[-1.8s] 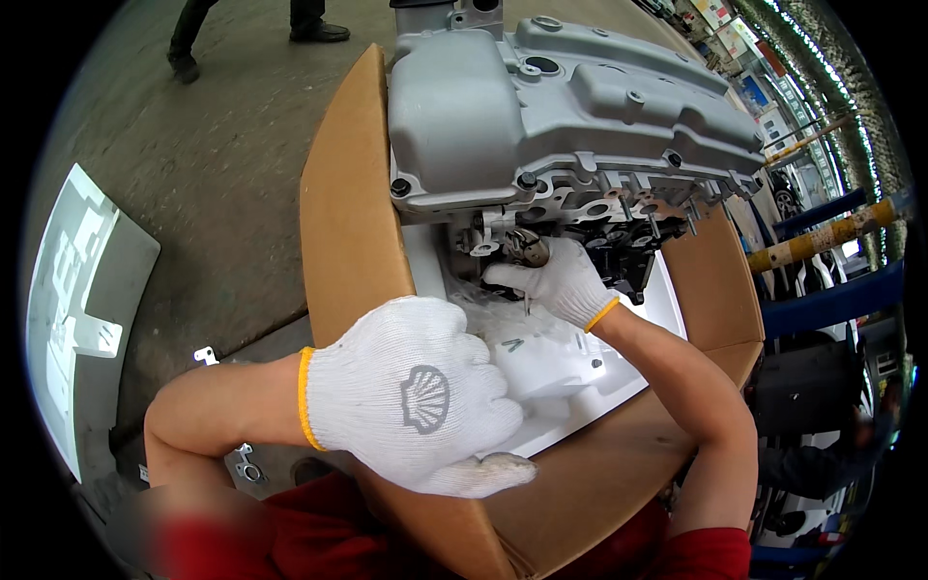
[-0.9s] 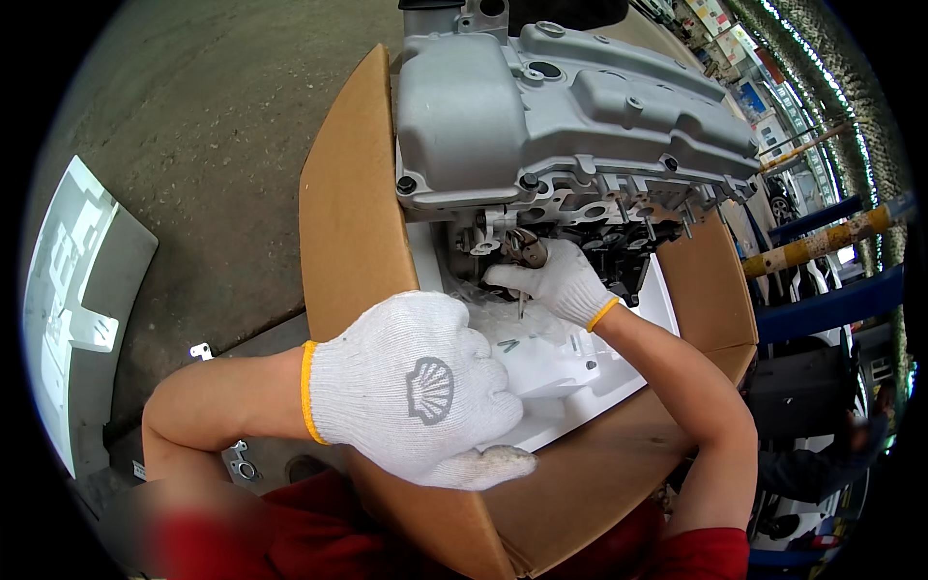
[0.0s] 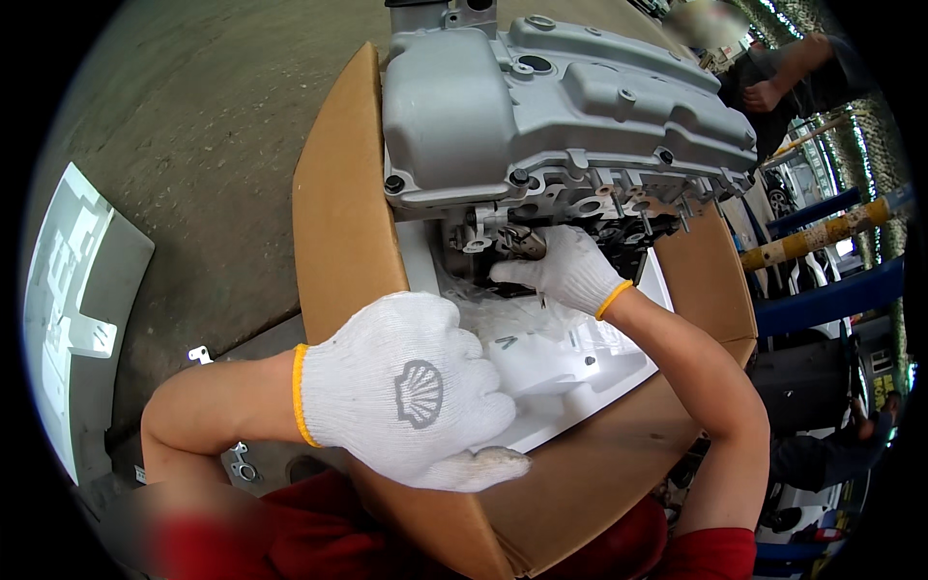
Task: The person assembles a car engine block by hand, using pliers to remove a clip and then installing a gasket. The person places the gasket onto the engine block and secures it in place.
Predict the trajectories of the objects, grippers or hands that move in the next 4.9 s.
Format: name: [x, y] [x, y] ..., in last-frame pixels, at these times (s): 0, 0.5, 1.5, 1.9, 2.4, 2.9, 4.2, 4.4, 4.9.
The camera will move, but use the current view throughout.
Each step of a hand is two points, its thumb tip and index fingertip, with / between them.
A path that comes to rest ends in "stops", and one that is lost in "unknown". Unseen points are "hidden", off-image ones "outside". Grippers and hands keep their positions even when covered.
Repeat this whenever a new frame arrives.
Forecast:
left hand: [507, 460]/[441, 422] [515, 461]/[445, 422] [564, 450]/[495, 399] [566, 452]/[514, 397] [544, 441]/[477, 408] [519, 457]/[443, 418] [522, 459]/[440, 416] stops
right hand: [499, 275]/[527, 257] [489, 271]/[504, 252] [517, 251]/[533, 235] [545, 272]/[552, 240] [491, 267]/[505, 263] [487, 270]/[501, 262] [491, 268]/[509, 257] [481, 268]/[492, 269] [495, 269]/[513, 251]

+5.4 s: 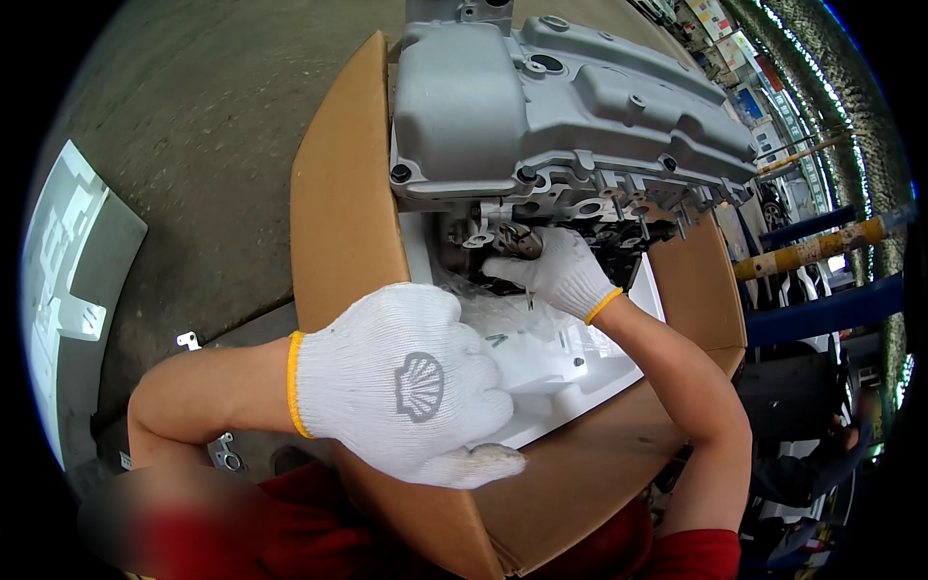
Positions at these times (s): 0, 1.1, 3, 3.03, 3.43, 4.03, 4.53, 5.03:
metal locking pliers: [526, 246] [523, 248] [462, 303] [459, 301] [705, 276] [710, 327] [718, 322] [707, 352]
left hand: [506, 457]/[431, 415] [501, 456]/[435, 415] [465, 430]/[427, 403] [463, 416]/[430, 397] [482, 265]/[467, 245] [387, 161]/[372, 192] [380, 154]/[379, 175] [427, 201]/[427, 239]
right hand: [489, 268]/[511, 252] [480, 263]/[493, 252] [467, 334]/[486, 307] [470, 336]/[489, 308] [689, 322]/[694, 287] [703, 340]/[706, 330] [709, 335]/[712, 331] [690, 360]/[701, 343]

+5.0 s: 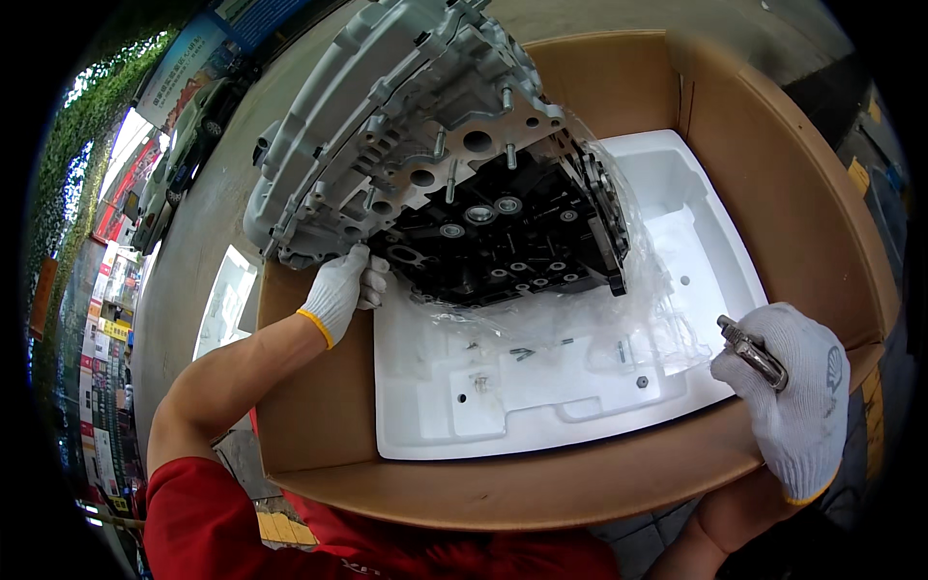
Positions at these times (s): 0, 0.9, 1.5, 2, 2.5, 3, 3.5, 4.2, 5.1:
metal locking pliers: [758, 358] [698, 312] [699, 323] [690, 331] [684, 336] [712, 355] [767, 365] [760, 344] [387, 312]
left hand: [363, 239]/[383, 264] [346, 228]/[360, 237] [345, 232]/[369, 234] [349, 239]/[377, 238] [345, 236]/[352, 245] [331, 244]/[350, 242] [362, 242]/[379, 256] [349, 362]/[352, 348] [337, 321]/[328, 296]
right hand: [710, 378]/[743, 338] [696, 350]/[728, 324] [701, 341]/[740, 327] [705, 338]/[739, 326] [708, 336]/[734, 326] [742, 349]/[761, 333] [736, 379]/[755, 353] [724, 360]/[747, 349] [359, 343]/[395, 321]

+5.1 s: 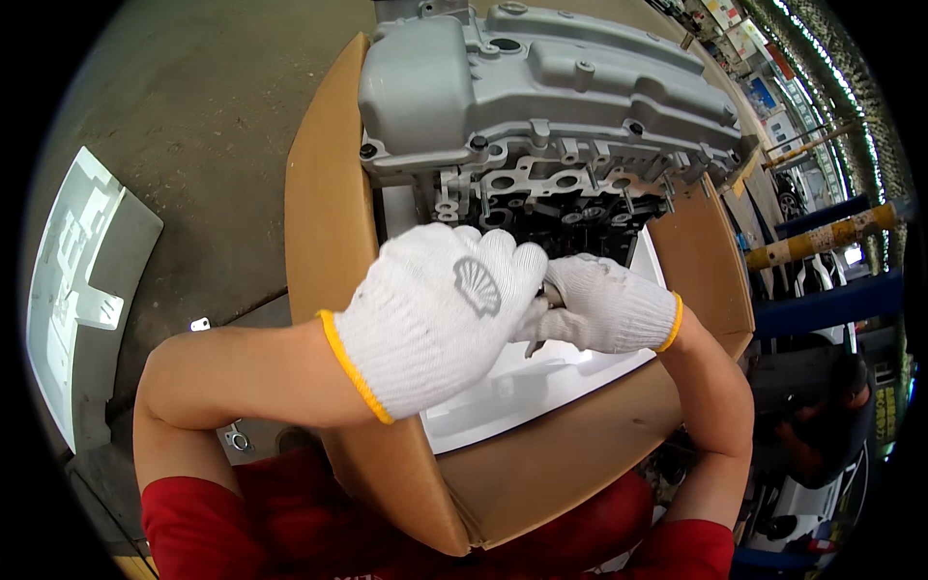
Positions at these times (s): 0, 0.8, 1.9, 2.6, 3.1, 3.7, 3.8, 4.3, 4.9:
metal locking pliers: [548, 297] [550, 246] [538, 220] [529, 220] [528, 220] [515, 222] stops
left hand: [513, 309]/[515, 276] [506, 467]/[467, 413] [512, 466]/[456, 425] [515, 463]/[461, 428] [515, 464]/[460, 430] [512, 467]/[457, 432] [513, 469]/[457, 434] [510, 477]/[456, 436] [512, 477]/[458, 436]
right hand: [510, 332]/[519, 304] [536, 277]/[540, 282] [534, 246]/[558, 257] [524, 247]/[547, 254] [517, 249]/[542, 255] [494, 248]/[515, 251] [488, 249]/[512, 245] [470, 246]/[475, 239] [472, 249]/[490, 237]

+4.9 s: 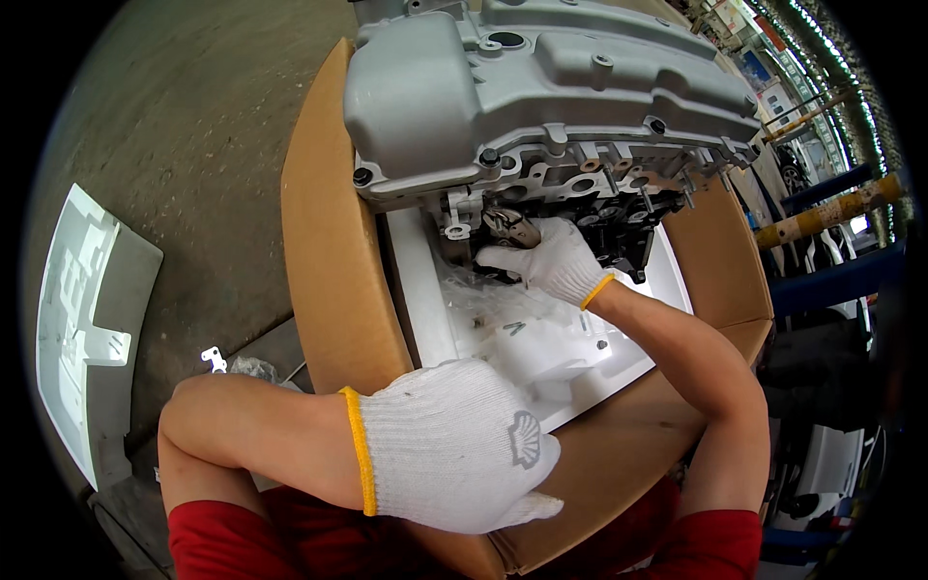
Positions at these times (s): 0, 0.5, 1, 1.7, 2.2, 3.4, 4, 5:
metal locking pliers: [518, 231] [515, 227] [517, 228] [516, 229] [514, 230] [520, 229] [644, 255] [651, 228]
left hand: [543, 500]/[485, 464] [541, 502]/[486, 463] [541, 504]/[481, 463] [539, 503]/[478, 462] [537, 504]/[481, 460] [534, 502]/[476, 452] [519, 509]/[458, 465] [505, 516]/[455, 468]
right hand: [482, 259]/[498, 243] [489, 259]/[525, 244] [487, 260]/[514, 249] [486, 260]/[514, 245] [477, 258]/[497, 243] [498, 257]/[513, 260] [619, 268]/[622, 273] [633, 239]/[630, 250]

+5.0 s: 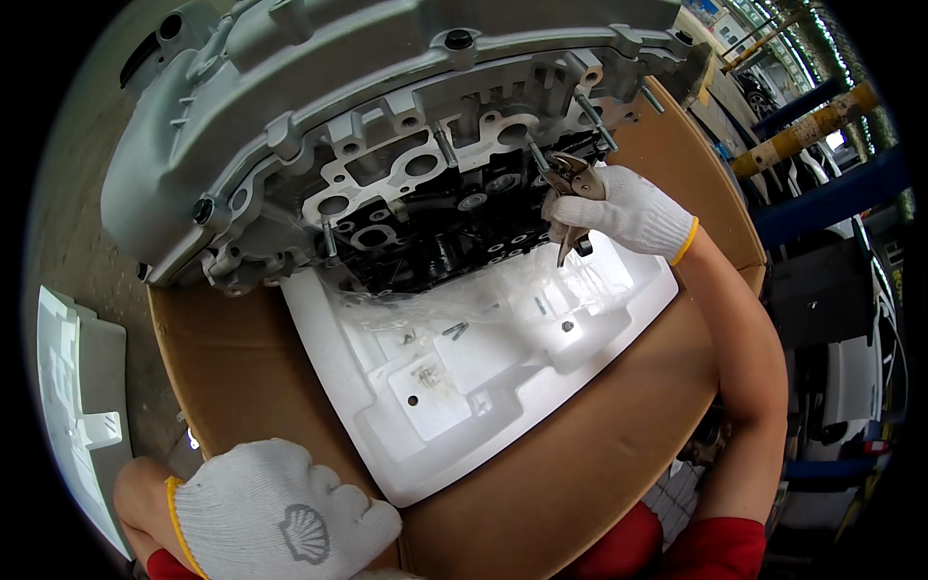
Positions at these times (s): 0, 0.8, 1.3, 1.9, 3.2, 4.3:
metal locking pliers: [577, 188] [550, 178] [563, 175] [575, 212] [581, 184] [563, 167]
left hand: [405, 578]/[340, 530] outside/[348, 534] outside/[332, 538] [401, 573]/[365, 512] [360, 395]/[344, 350] [356, 425]/[337, 386]
right hand: [551, 210]/[558, 222] [516, 216]/[523, 220] [535, 213]/[551, 217] [549, 242]/[565, 250] [574, 219]/[570, 230] [542, 200]/[548, 189]

